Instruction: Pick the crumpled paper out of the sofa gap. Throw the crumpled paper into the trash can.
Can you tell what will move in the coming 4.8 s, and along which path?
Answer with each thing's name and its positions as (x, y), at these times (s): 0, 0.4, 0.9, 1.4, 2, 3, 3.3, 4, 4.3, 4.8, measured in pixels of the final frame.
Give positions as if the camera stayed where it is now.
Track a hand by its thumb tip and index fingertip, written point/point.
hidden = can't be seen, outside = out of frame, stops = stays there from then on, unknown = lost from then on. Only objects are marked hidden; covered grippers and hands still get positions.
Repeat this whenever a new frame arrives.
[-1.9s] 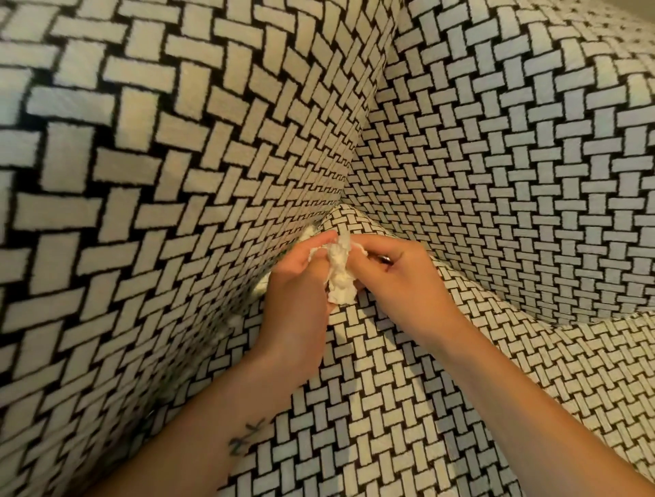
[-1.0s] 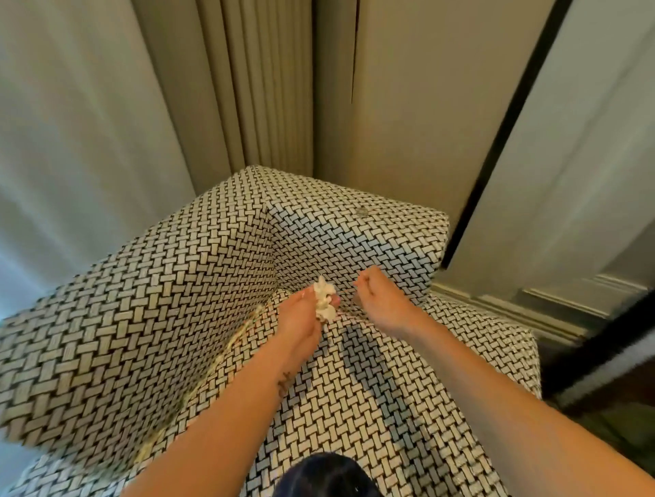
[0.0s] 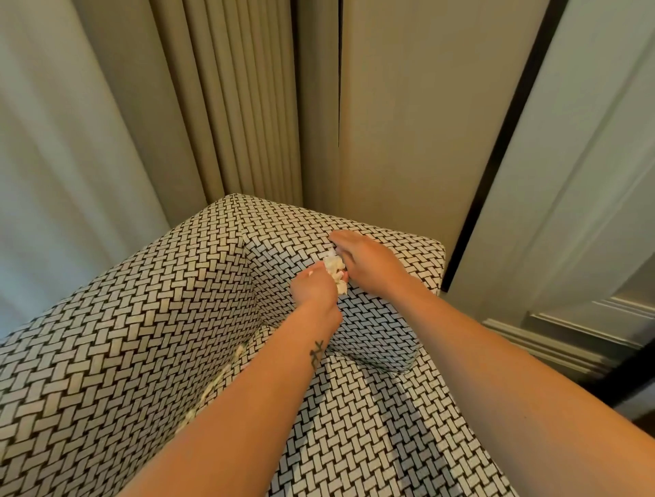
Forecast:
crumpled white paper: (336, 272) (336, 269) (358, 301) (520, 450) outside hidden hidden hidden hidden hidden
left hand: (320, 273)/(327, 265) (323, 270)/(327, 263) (352, 295)/(359, 292) (513, 436)/(526, 435) outside (532, 427)/(542, 430) (357, 393)/(381, 398) (192, 397)/(245, 392) (196, 389)/(248, 388) (199, 388)/(251, 390)
right hand: (342, 249)/(332, 244) (349, 246)/(334, 239) (370, 275)/(363, 271) (529, 450)/(520, 440) outside (589, 485)/(567, 452) (398, 426)/(385, 402) (239, 366)/(242, 353) (229, 358)/(248, 345) (223, 363)/(244, 355)

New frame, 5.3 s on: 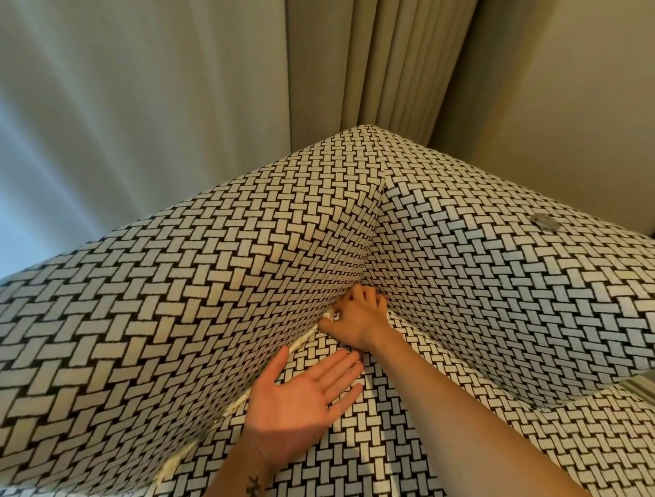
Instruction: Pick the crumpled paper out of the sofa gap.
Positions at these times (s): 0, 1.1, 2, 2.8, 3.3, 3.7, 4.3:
crumpled white paper: (319, 324) (343, 321) (345, 412) (332, 416) (269, 491) (277, 445) (281, 430)
left hand: (298, 345)/(349, 364) (299, 347)/(352, 365) (345, 409)/(352, 364) (339, 399)/(339, 361) (294, 448)/(305, 388) (270, 382)/(312, 381) (269, 379)/(311, 384)
right hand: (317, 320)/(330, 313) (354, 314)/(340, 315) (333, 350)/(338, 383) (332, 359)/(326, 365) (325, 361)/(314, 349) (309, 343)/(321, 330) (294, 347)/(311, 334)

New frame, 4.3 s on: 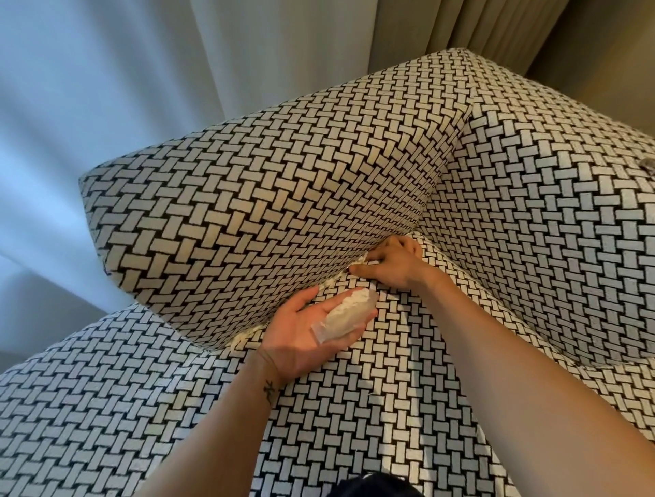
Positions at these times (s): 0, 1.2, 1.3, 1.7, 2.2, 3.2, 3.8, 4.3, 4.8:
crumpled white paper: (345, 315) (344, 315) (345, 314) (360, 318) (500, 291) (617, 221) (619, 226) (532, 278) (359, 326)
small silver coin: hidden (366, 268) (368, 266) (393, 273) (546, 241) (648, 172) (652, 176) outside outside
left hand: (325, 288)/(360, 301) (324, 292)/(357, 303) (325, 291)/(359, 301) (338, 289)/(372, 297) (481, 250)/(511, 266) (609, 188)/(645, 195) (613, 199)/(645, 198) (524, 249)/(553, 252) (341, 298)/(372, 304)
right hand: (348, 269)/(362, 263) (364, 266)/(367, 263) (365, 267)/(368, 263) (394, 272)/(396, 268) (574, 246)/(560, 225) outside outside (634, 250)/(641, 196) (408, 272)/(399, 250)

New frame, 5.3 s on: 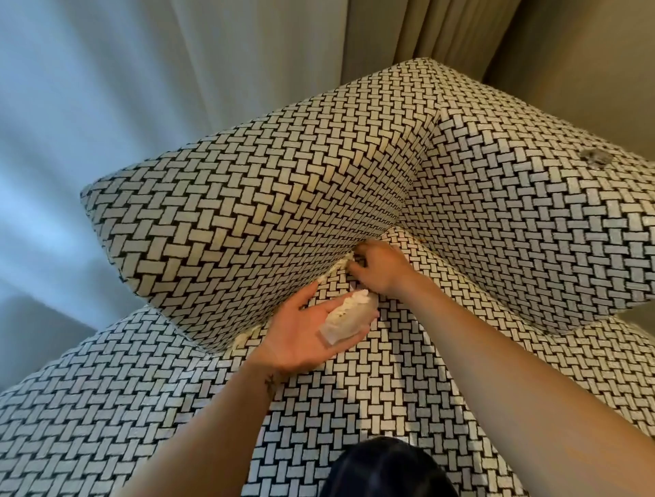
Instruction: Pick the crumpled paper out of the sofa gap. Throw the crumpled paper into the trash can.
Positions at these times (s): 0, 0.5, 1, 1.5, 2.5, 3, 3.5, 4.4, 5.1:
crumpled white paper: (348, 317) (349, 316) (349, 316) (348, 315) (343, 319) (343, 317) (344, 335) outside outside
left hand: (323, 285)/(360, 306) (326, 285)/(361, 305) (326, 285)/(360, 304) (326, 285)/(359, 304) (339, 301)/(359, 301) (339, 319)/(351, 306) (346, 317)/(368, 316) outside outside
right hand: (347, 263)/(356, 257) (327, 268)/(354, 258) (328, 265)/(349, 264) (328, 266)/(341, 260) (351, 314)/(338, 301) (354, 297)/(341, 291) (349, 315)/(337, 319) outside outside

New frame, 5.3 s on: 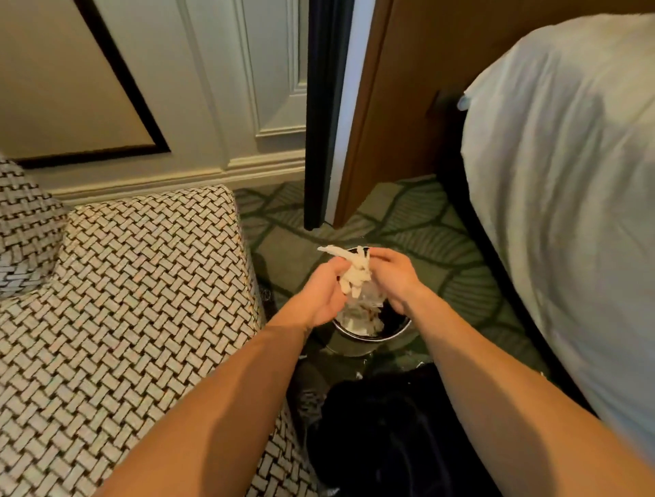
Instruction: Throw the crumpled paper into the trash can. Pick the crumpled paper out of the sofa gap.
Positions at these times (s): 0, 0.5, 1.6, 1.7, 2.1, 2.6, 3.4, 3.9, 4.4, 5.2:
crumpled white paper: (355, 275) (363, 309) hidden hidden hidden hidden hidden hidden hidden hidden
left hand: (348, 268)/(363, 266) (349, 267)/(350, 270) outside outside outside outside outside outside outside outside
right hand: (366, 268)/(360, 256) (375, 261)/(367, 254) outside outside outside outside outside outside outside outside

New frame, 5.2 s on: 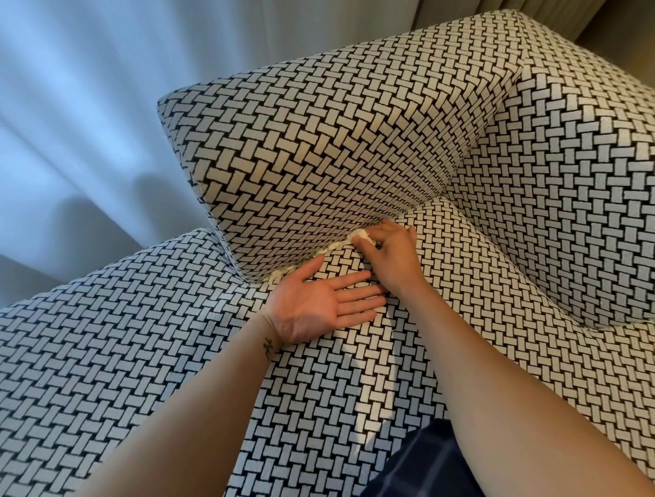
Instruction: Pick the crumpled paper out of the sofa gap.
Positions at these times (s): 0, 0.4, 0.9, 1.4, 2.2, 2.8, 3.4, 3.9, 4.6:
crumpled white paper: (357, 238) (359, 241) (340, 270) (341, 281) (330, 293) (323, 295) (326, 299) (330, 293) (332, 285)
left hand: (331, 259)/(369, 285) (330, 258)/(367, 283) (332, 260)/(363, 271) (331, 284)/(346, 265) (334, 288)/(351, 275) (322, 283)/(350, 274) (338, 291)/(349, 268) (334, 286)/(353, 272) (332, 273)/(356, 271)
right hand: (357, 233)/(353, 233) (350, 238)/(347, 241) (339, 276)/(325, 260) (366, 252)/(345, 240) (325, 242)/(339, 252) (336, 239)/(339, 248) (328, 241)/(336, 251) (352, 230)/(352, 240) (340, 274)/(324, 262)

